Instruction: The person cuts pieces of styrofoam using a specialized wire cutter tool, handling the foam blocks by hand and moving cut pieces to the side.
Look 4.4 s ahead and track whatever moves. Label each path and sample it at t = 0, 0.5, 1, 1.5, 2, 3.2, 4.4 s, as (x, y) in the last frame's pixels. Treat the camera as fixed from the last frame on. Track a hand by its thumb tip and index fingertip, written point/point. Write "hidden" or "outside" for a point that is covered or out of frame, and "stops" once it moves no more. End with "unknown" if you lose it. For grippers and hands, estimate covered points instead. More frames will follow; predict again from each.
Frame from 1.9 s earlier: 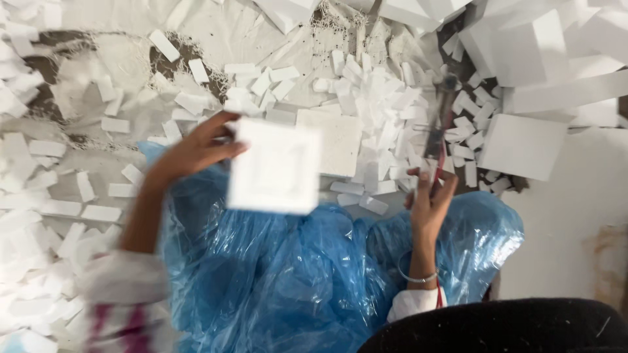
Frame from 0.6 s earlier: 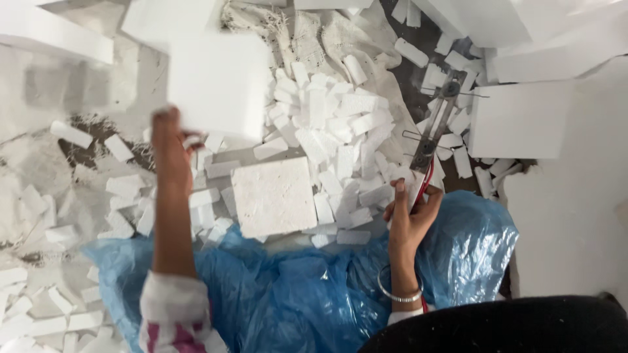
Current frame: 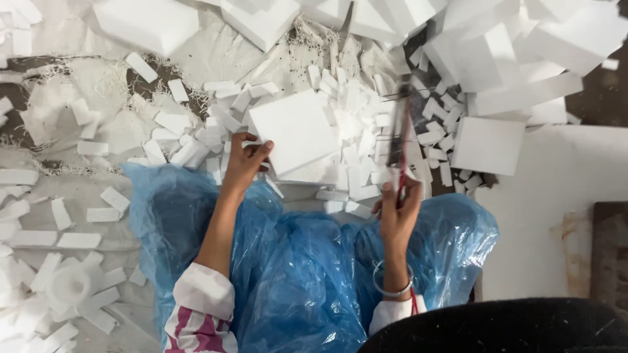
wire cutter with red cable: (398, 142) (335, 142) (325, 145) (317, 146) (299, 150) (400, 140) (329, 147)
square white foam block: (293, 132) (297, 136) (296, 137) (295, 136) (296, 135) (301, 146) (294, 146)
right hand: (387, 182)/(394, 182) (341, 191)/(351, 183) (335, 188)/(345, 179) (326, 190)/(336, 185) (310, 195)/(319, 189) (385, 176)/(395, 176) (340, 194)/(349, 188)

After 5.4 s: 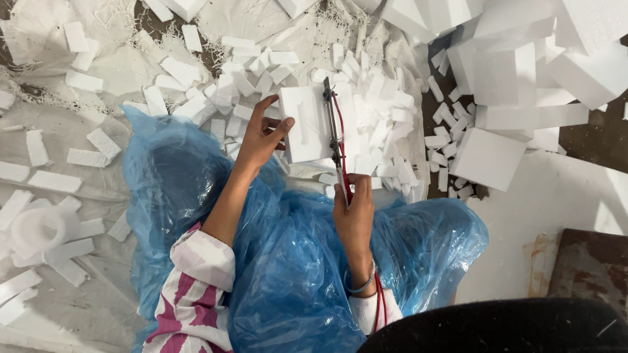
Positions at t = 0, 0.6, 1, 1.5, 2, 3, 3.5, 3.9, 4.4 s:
wire cutter with red cable: (335, 137) (317, 139) (310, 141) (367, 129) (454, 156) (454, 138) (457, 145) (395, 138) (385, 141)
square white foam block: hidden hidden hidden hidden hidden outside (339, 121) (341, 125) (346, 124)
left hand: (292, 121)/(276, 98) (292, 119)/(276, 98) (293, 120)/(277, 99) (289, 120)/(269, 90) (126, 115)/(107, 83) outside (310, 133)/(296, 107) (315, 131)/(301, 122) (320, 132)/(304, 123)
right hand: (338, 185)/(347, 180) (321, 187)/(330, 183) (315, 190)/(324, 185) (358, 188)/(365, 181) (427, 188)/(430, 190) (424, 164)/(431, 173) (428, 179)/(433, 186) (385, 191)/(392, 187) (377, 192)/(388, 182)

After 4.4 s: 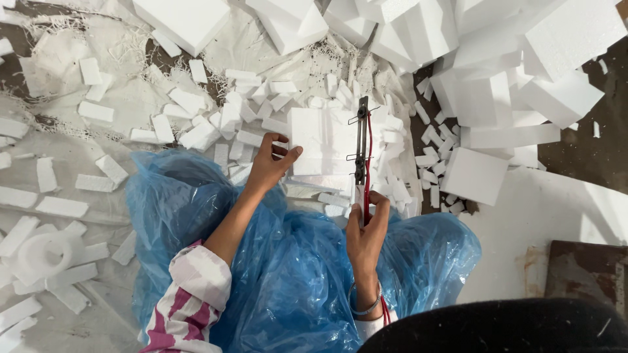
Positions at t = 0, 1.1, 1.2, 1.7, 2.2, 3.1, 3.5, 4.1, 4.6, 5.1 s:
wire cutter with red cable: (361, 155) (336, 155) (333, 156) (320, 154) (317, 153) (404, 163) (405, 157) (402, 151) (410, 156) (406, 157)
square white foam block: (326, 141) (325, 139) (325, 140) (323, 139) (321, 139) (333, 150) (341, 148) (341, 148) (334, 150) (309, 157)
small white foam offcut: hidden hidden hidden hidden hidden (285, 151) (272, 133) (271, 124) (271, 124) hidden
left hand: (300, 150)/(286, 142) (300, 148)/(288, 141) (300, 148)/(289, 141) (300, 148)/(288, 142) (300, 148)/(286, 141) (287, 165)/(295, 139) (276, 142)/(275, 130) (285, 139)/(263, 116) (299, 159)/(300, 131) (272, 158)/(289, 144)
right hand: (357, 205)/(367, 194) (332, 201)/(342, 196) (330, 202)/(340, 197) (319, 202)/(328, 198) (317, 203)/(323, 197) (387, 198)/(393, 200) stops

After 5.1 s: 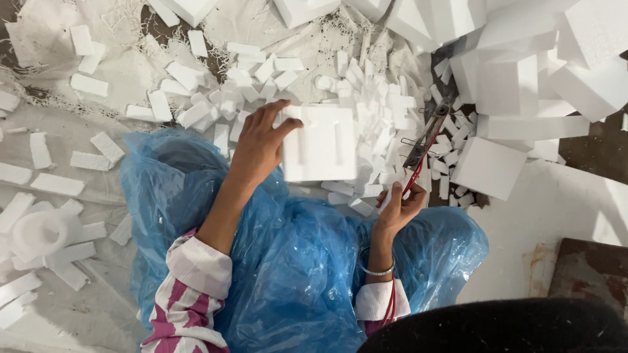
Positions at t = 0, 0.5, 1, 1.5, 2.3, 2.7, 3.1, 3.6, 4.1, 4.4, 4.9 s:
wire cutter with red cable: (423, 145) (402, 136) (358, 142) (350, 148) (330, 149) (318, 151) (312, 152) (426, 138) (448, 141) (438, 140) (438, 134)
square white foam block: (189, 7) (189, 7) (189, 7) (189, 7) (189, 7) (189, 7) (189, 7) (189, 7) (189, 7) outside outside
left hand: (279, 140)/(298, 126) (296, 124)/(281, 101) (298, 124)/(281, 104) (298, 124)/(281, 104) (297, 124)/(280, 104) (297, 125)/(280, 104) (297, 124)/(280, 106) (286, 134)/(281, 105) (112, 48)/(88, 36) (195, 10)/outside outside
right hand: (398, 184)/(406, 188) (387, 187)/(395, 183) (358, 197)/(367, 193) (353, 197)/(360, 192) (327, 199)/(341, 198) (322, 201)/(333, 199) (320, 202)/(329, 201) (401, 183)/(412, 180) (422, 172)/(429, 174) (413, 172)/(420, 175) (411, 168)/(418, 173)

